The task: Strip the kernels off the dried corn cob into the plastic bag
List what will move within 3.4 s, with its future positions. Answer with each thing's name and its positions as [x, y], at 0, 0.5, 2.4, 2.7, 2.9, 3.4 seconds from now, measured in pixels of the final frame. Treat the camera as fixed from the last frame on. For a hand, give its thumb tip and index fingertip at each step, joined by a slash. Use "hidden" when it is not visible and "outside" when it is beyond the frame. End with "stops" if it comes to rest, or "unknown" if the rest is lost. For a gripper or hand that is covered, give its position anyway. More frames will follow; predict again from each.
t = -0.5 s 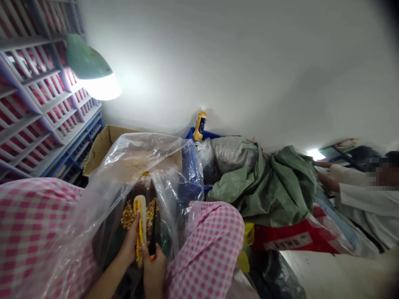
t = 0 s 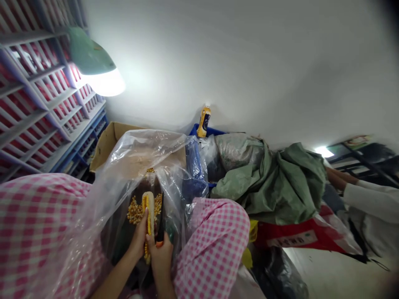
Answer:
orange-handled screwdriver: [161, 233] hidden [162, 227] [162, 226] [162, 227] [167, 225]

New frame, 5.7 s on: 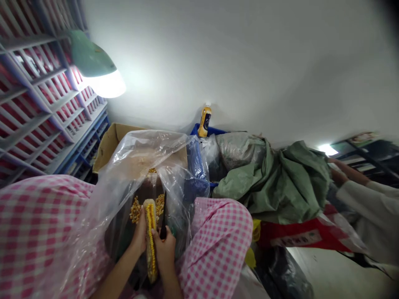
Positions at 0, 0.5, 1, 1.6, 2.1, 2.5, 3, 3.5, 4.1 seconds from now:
orange-handled screwdriver: [163, 231] [163, 231] [167, 227] [163, 230] [172, 227] [171, 220] [162, 220] stops
right hand: [155, 229]/[157, 227] [157, 230]/[163, 226] [156, 229]/[157, 228] [156, 229]/[158, 226] [163, 225]/[161, 226] [162, 219]/[160, 219] [154, 222]/[155, 219] [158, 220]/[158, 218] [158, 218]/[158, 218]

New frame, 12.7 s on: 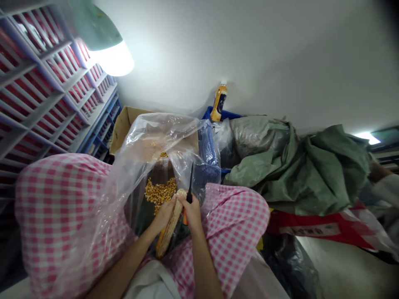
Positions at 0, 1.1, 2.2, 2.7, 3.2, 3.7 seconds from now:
dried corn cob: [171, 223] [170, 219] [177, 210] [181, 207] [185, 204] [188, 203]
orange-handled screwdriver: [189, 195] [194, 194] [197, 198] [202, 196] [210, 193] [214, 196]
left hand: [176, 195]/[183, 202] [176, 195]/[182, 210] [176, 195]/[182, 214] [176, 195]/[183, 214] [174, 193]/[181, 212] [171, 191]/[180, 211]
right hand: [179, 196]/[180, 193] [186, 190]/[186, 189] [191, 187]/[193, 185] [195, 187]/[198, 185] [202, 187]/[203, 187] [207, 188]/[208, 188]

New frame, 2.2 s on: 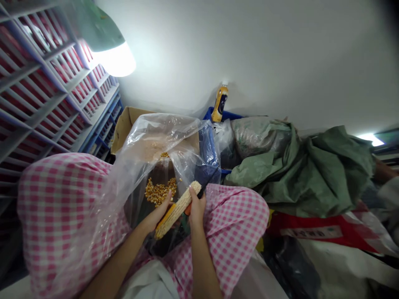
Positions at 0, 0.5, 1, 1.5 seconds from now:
dried corn cob: [178, 210] [181, 207] [186, 204] [188, 203]
orange-handled screwdriver: [198, 198] [202, 196] [210, 194] [214, 196]
right hand: [191, 187]/[194, 185] [195, 187]/[198, 186] [202, 187]/[203, 187] [207, 188]/[208, 188]

